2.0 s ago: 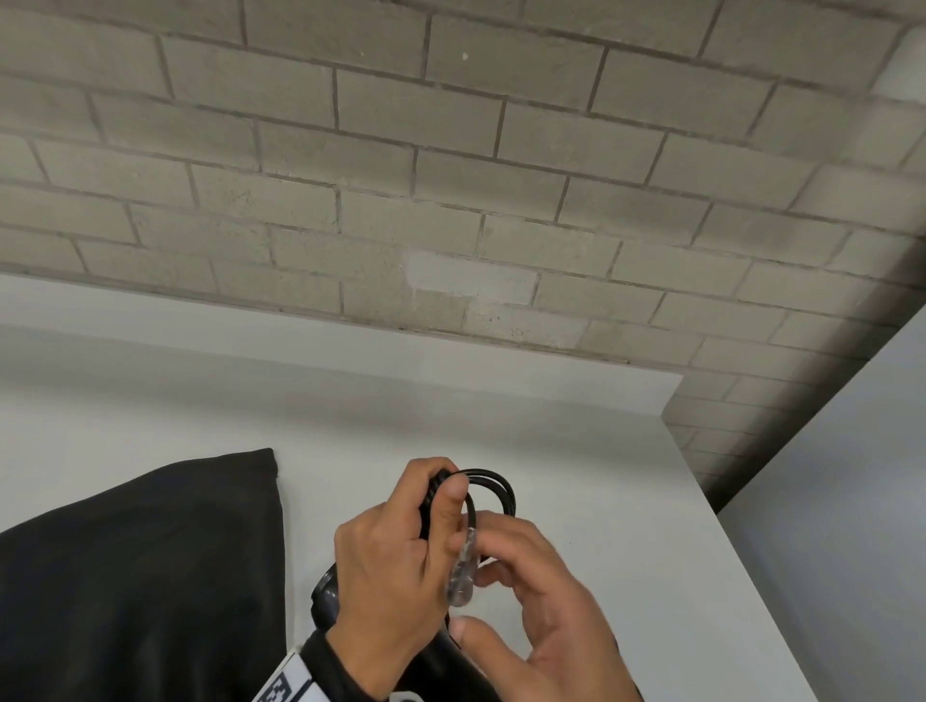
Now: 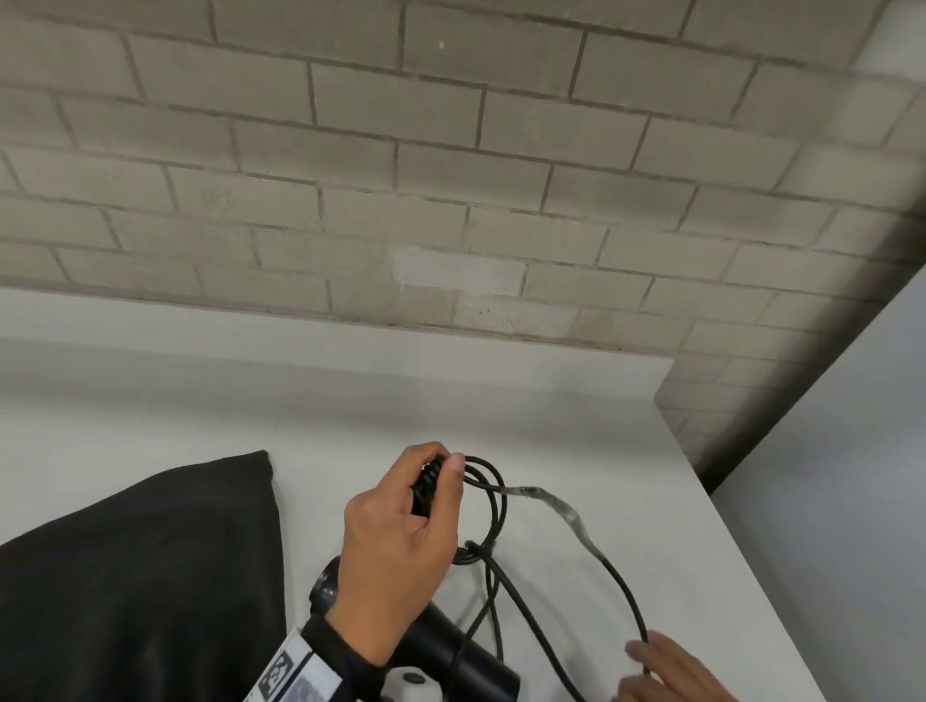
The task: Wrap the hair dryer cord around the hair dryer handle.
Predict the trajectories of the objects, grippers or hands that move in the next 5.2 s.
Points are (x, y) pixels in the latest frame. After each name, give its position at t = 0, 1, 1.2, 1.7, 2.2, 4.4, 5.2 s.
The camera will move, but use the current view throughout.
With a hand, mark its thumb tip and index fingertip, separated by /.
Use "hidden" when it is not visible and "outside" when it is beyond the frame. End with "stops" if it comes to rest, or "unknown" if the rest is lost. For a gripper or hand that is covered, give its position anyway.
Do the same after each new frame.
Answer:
black hair dryer: (431, 644) hidden hidden hidden hidden hidden (388, 665)
black power cord with taped section: (477, 517) hidden hidden hidden hidden hidden (453, 539)

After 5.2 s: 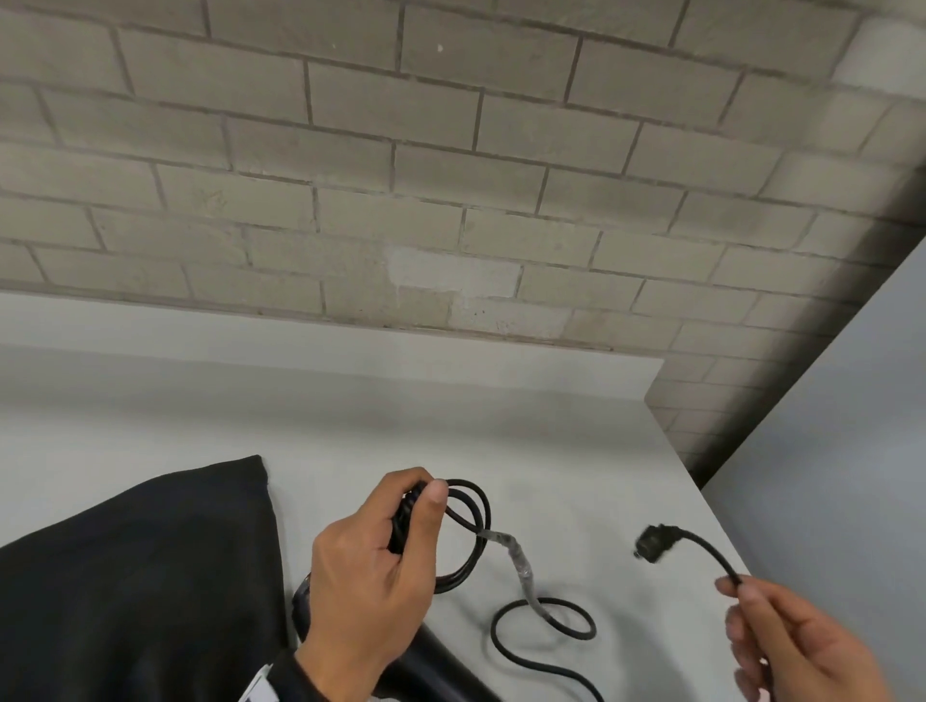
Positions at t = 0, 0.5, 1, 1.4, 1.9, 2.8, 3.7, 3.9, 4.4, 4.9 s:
black hair dryer: (409, 666) (406, 687) (395, 688) (380, 700) (388, 692) (416, 653) (404, 666) (412, 668) (413, 650) (415, 647)
black power cord with taped section: (463, 538) (462, 560) (464, 552) (449, 568) (439, 549) (455, 516) (459, 527) (472, 527) (472, 521) (465, 510)
left hand: (440, 495)/(443, 493) (437, 511)/(443, 513) (454, 516)/(454, 514) (452, 545)/(442, 557) (422, 519)/(426, 515) (438, 478)/(436, 483) (440, 477)/(442, 482) (455, 480)/(455, 484) (437, 468)/(439, 470) (443, 461)/(436, 458)
right hand: (735, 592)/(712, 600) (541, 604)/(548, 559) (519, 536)/(503, 522) (456, 480)/(457, 487) (428, 604)/(432, 562) (447, 560)/(454, 562) (519, 595)/(471, 527) (460, 601)/(451, 568) (653, 611)/(581, 608) (540, 603)/(561, 552)

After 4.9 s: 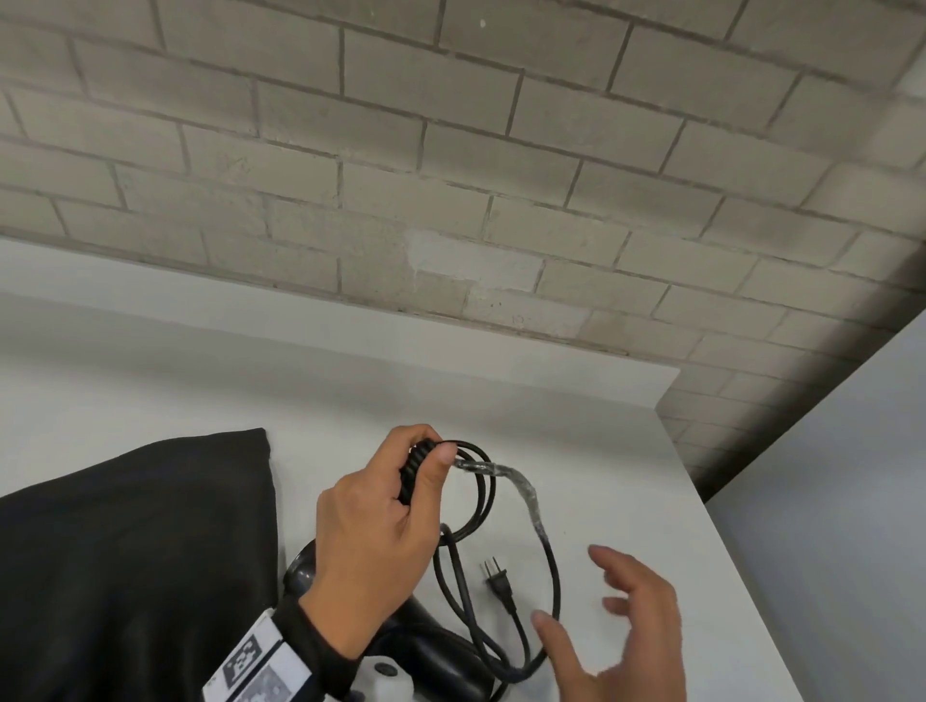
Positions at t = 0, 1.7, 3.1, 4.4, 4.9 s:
black power cord with taped section: (470, 507) (473, 511) (478, 526) (483, 532) (480, 511)
left hand: (452, 453)/(444, 449) (467, 483)/(458, 468) (468, 482)/(467, 469) (467, 477)/(466, 468) (459, 458)/(448, 451)
right hand: (538, 607)/(564, 558) (464, 556)/(505, 564) (484, 685)/(491, 674) unknown

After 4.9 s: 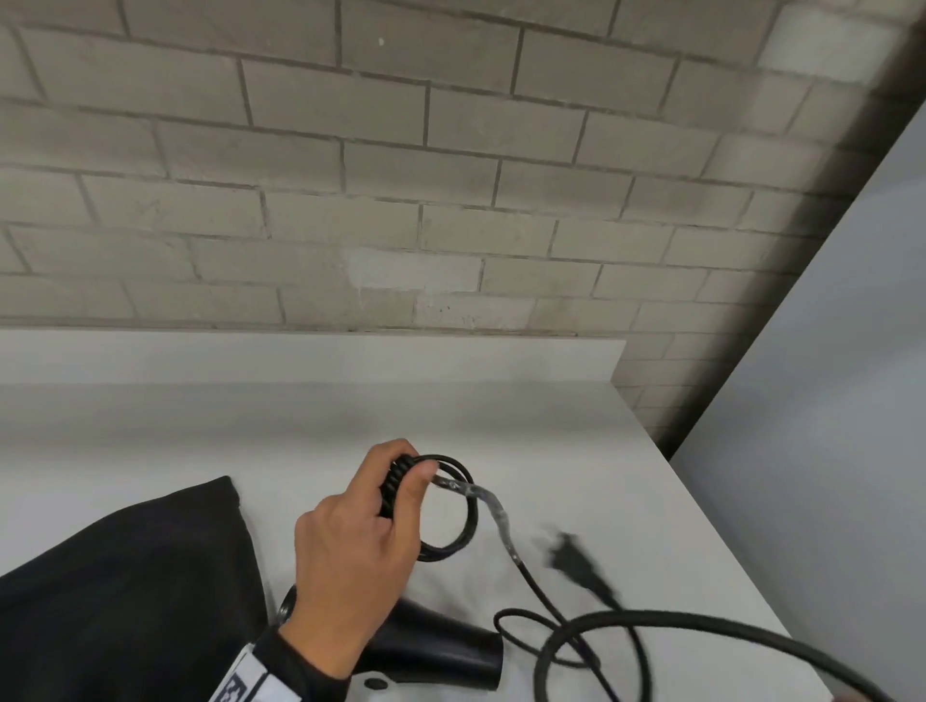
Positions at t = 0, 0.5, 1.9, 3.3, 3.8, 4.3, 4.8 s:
black hair dryer: (405, 641) (416, 651) (396, 691) (413, 670) (414, 662) (399, 663) (400, 660)
black power cord with taped section: (456, 512) (472, 518) (449, 571) (439, 522) (431, 528) (442, 527) (448, 525)
left hand: (427, 467)/(416, 462) (440, 471)/(435, 468) (454, 542)/(435, 541) (433, 502)/(428, 483) (437, 508)/(432, 487) (428, 502)/(432, 468) (429, 492)/(430, 468)

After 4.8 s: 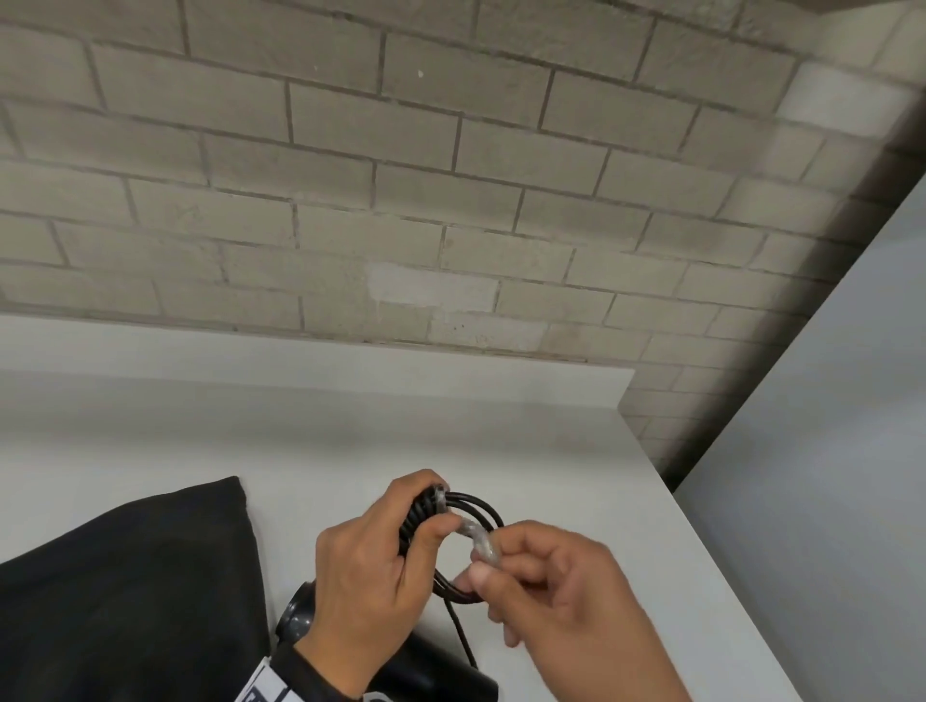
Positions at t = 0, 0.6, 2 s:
black hair dryer: (408, 667) (402, 669) (423, 644)
black power cord with taped section: (460, 538) (472, 547) (490, 511)
left hand: (445, 504)/(445, 481) (478, 521)/(471, 477) (489, 479)/(474, 462)
right hand: (469, 571)/(470, 568) (540, 553)/(495, 564) (543, 585)/(555, 572)

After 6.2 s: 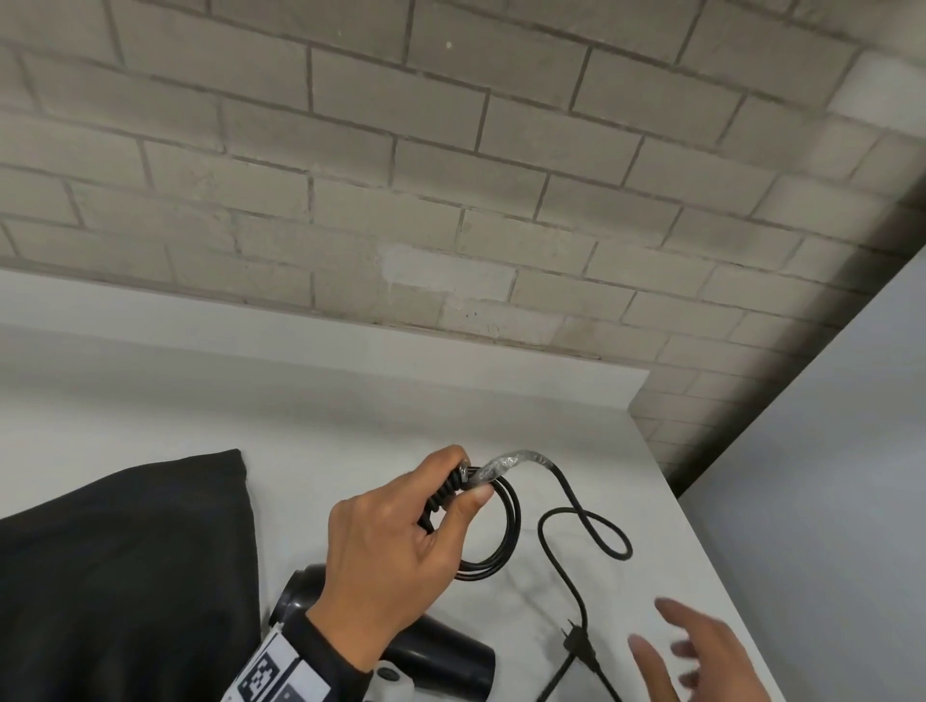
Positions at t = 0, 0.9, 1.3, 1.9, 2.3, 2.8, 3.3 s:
black hair dryer: (409, 648) (395, 672) (409, 665) (410, 656) (417, 650) (410, 650) (407, 668)
black power cord with taped section: (485, 518) (471, 553) (468, 540) (465, 522) (465, 508) (464, 518) (476, 516)
left hand: (486, 486)/(474, 472) (477, 522)/(468, 506) (465, 505)/(463, 486) (469, 498)/(475, 469) (462, 483)/(463, 459) (465, 486)/(475, 443) (484, 483)/(489, 456)
right hand: (608, 632)/(632, 605) (486, 517)/(453, 525) (463, 531)/(460, 513) (468, 541)/(464, 535) (464, 526)/(468, 498) (480, 514)/(473, 552) (506, 498)/(496, 550)

